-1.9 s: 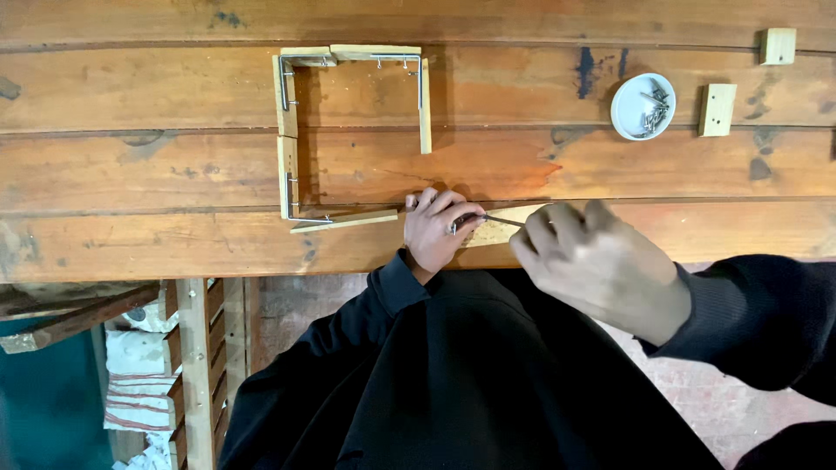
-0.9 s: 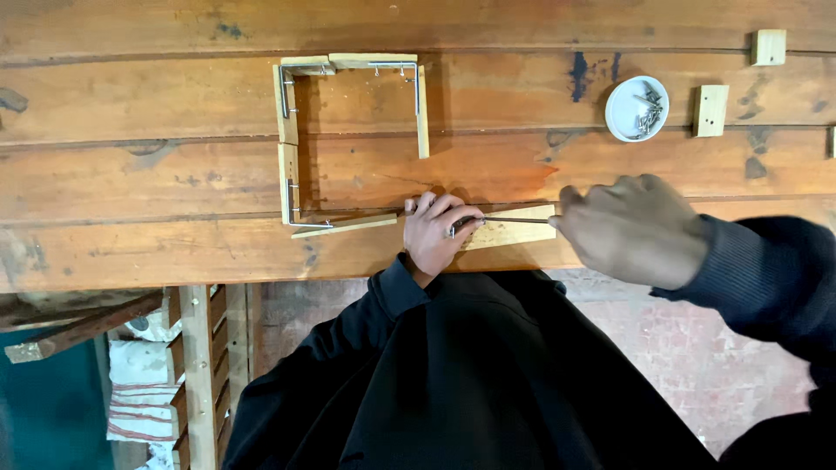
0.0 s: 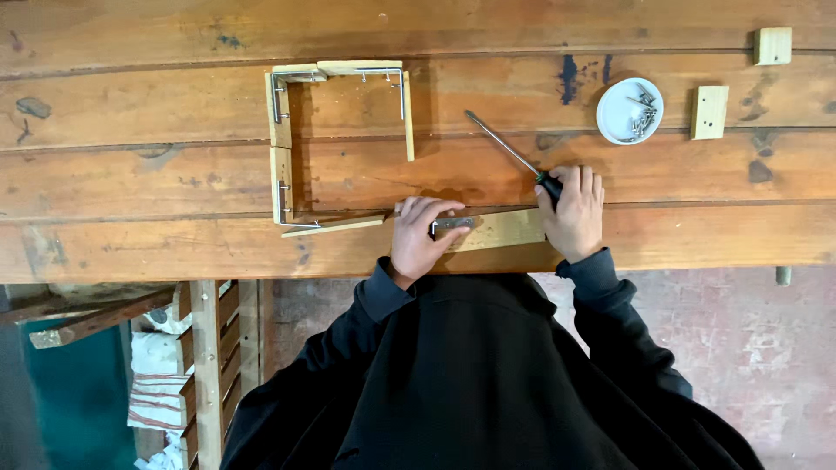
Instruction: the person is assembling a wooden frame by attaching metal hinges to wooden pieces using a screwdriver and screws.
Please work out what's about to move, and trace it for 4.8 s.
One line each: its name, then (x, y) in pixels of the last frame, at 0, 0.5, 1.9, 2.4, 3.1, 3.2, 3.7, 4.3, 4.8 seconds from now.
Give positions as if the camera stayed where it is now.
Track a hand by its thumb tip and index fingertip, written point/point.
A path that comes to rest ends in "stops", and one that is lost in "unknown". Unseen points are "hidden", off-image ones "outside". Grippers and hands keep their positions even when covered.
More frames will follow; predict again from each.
long wooden plank with metal bracket: (489, 231) (503, 231) (481, 234) (481, 234) (498, 234) (503, 237) (493, 253) (495, 271) (465, 210)
small wooden block with holes: (709, 112) (709, 112) (476, 186) stops
left hand: (466, 226)/(461, 206) (517, 231)/(517, 214) (507, 266)/(504, 269) (441, 250)/(426, 248) (471, 266)/(467, 242) (475, 253)/(482, 225) (448, 247)/(473, 225) (480, 255)/(492, 248) (473, 230)/(487, 193)
right hand: (539, 190)/(556, 177) (579, 186)/(589, 180) (488, 204)/(485, 170) (488, 206)/(502, 175) (518, 260)/(524, 219) (521, 268)/(532, 224) (504, 285)/(522, 251) (499, 225)/(489, 219) (499, 231)/(498, 226)

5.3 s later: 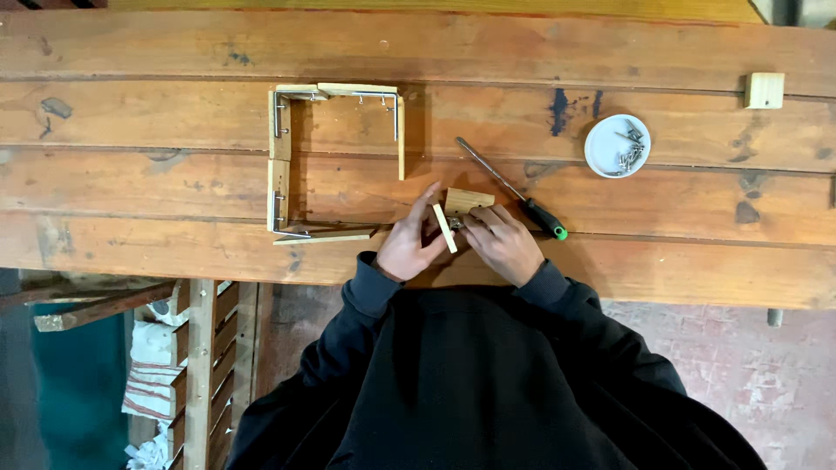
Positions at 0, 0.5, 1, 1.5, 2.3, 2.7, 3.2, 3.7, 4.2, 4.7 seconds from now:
long wooden plank with metal bracket: (444, 228) (433, 187) (442, 201) (440, 190) (430, 196) (435, 197) (432, 208) (432, 208) (429, 206) (424, 205)
left hand: (452, 232)/(439, 178) (447, 213)/(436, 190) (445, 209)/(434, 170) (448, 210)/(436, 177) (442, 211)/(426, 185) (452, 210)/(428, 181) (460, 204)/(434, 173) (455, 205)/(430, 177) (452, 204)/(426, 184) (452, 208)/(429, 198)
right hand: (463, 230)/(461, 217) (459, 221)/(458, 209) (465, 216)/(466, 206) (473, 216)/(475, 203) (476, 220)/(481, 209) (478, 212)/(480, 206) (474, 213)/(480, 210) (474, 215)/(477, 208) (480, 213)/(484, 199) (627, 166)/(633, 160)

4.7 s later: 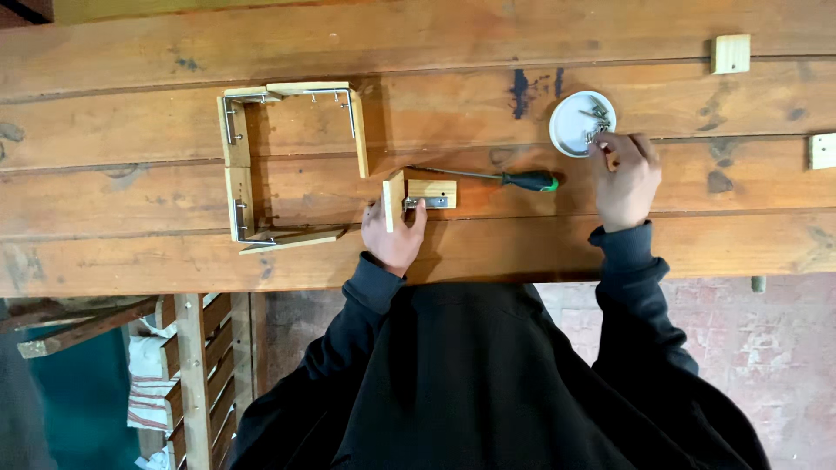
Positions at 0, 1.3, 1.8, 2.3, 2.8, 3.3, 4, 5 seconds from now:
screwdriver with black and green handle: (494, 178) (494, 178) (494, 178) (494, 178) (494, 178) (494, 178) (483, 178) (460, 196)
left hand: (422, 202)/(398, 193) (419, 205)/(391, 172) (422, 203)/(391, 174) (419, 215)/(393, 216) (437, 230)/(435, 204) (437, 232)/(442, 203) (451, 235)/(445, 202) (456, 244)/(441, 204)
right hand: (595, 144)/(600, 138) (441, 200)/(445, 199) (435, 205)/(436, 203) (441, 204)/(436, 206) (438, 202)/(434, 200) (445, 204)/(445, 200) (505, 198)/(517, 162) (492, 181)/(518, 182)

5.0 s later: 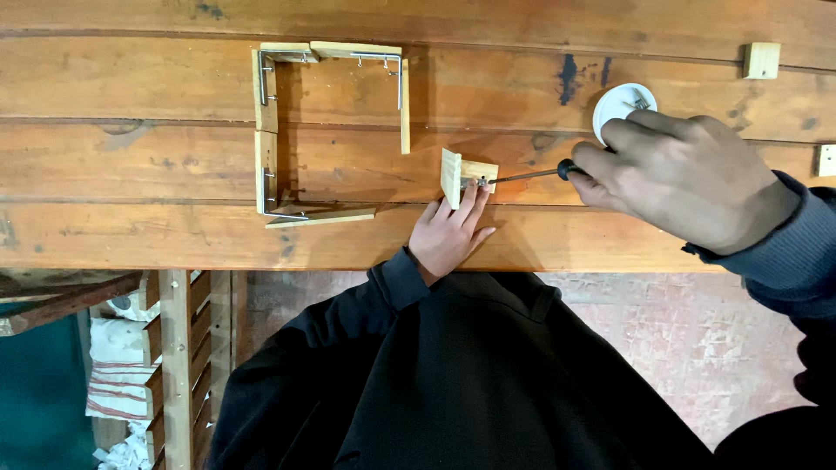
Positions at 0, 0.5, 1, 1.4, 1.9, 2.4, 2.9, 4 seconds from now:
screwdriver with black and green handle: (554, 172) (531, 174) (525, 172) (522, 174) (525, 176) (525, 179) (520, 184) (530, 190)
right hand: (579, 160)/(609, 162) (562, 182)/(564, 158) (561, 164)/(555, 158) (571, 157)/(554, 163) (581, 154)/(556, 163) (586, 156)/(565, 176) (582, 165)/(555, 179) (592, 179)/(577, 204)

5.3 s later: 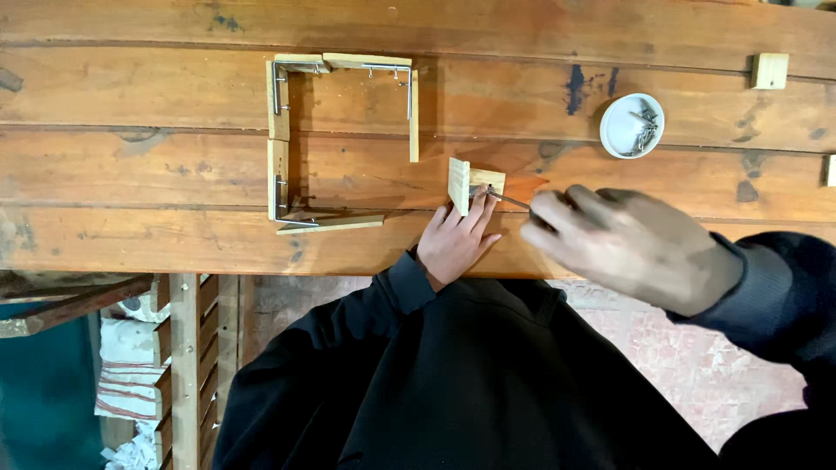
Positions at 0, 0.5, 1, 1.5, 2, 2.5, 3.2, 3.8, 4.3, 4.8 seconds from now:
screwdriver with black and green handle: (530, 208) (524, 219) (521, 211) (528, 213) (528, 214) (528, 214) (523, 208) (535, 201) (583, 137) (572, 143)
right hand: (578, 215)/(553, 230) (564, 230)/(554, 259) (545, 220)/(532, 226) (559, 226)/(547, 242) (554, 230)/(544, 241) (577, 214)/(563, 237) (528, 222)/(527, 235) (553, 209)/(533, 209) (607, 171)/(612, 150) (553, 181)/(566, 165)

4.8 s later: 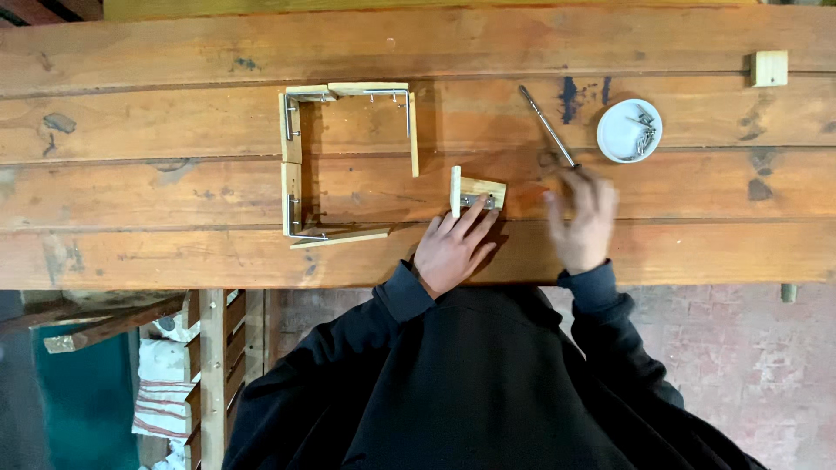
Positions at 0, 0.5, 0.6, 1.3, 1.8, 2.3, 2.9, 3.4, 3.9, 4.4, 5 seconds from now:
long wooden plank with metal bracket: (456, 191) (454, 192) (453, 192) (439, 177) (436, 217) (434, 247) (398, 220) (382, 275) (374, 255) (378, 250) (374, 243)
small wooden block with holes: (482, 192) (475, 190) (474, 189) (490, 208) (514, 236) (513, 231) (478, 197) (444, 238) (429, 215) (434, 211) (426, 204)
left hand: (497, 241)/(500, 208) (486, 236)/(485, 213) (486, 240)/(488, 218) (450, 206)/(437, 213) (442, 234)/(438, 252) (448, 249)/(456, 277) (408, 231)/(417, 257) (385, 280)/(387, 308) (374, 252)/(363, 280) (382, 248)/(371, 276) (382, 239)/(399, 267)
right hand: (550, 192)/(561, 175) (486, 209)/(482, 195) (485, 208)/(481, 195) (500, 225)/(490, 215) (524, 250)/(512, 233) (521, 236)/(507, 206) (488, 188)/(491, 173) (438, 229)/(446, 216) (423, 223)/(440, 206) (433, 223)/(451, 199) (424, 212)/(438, 193)

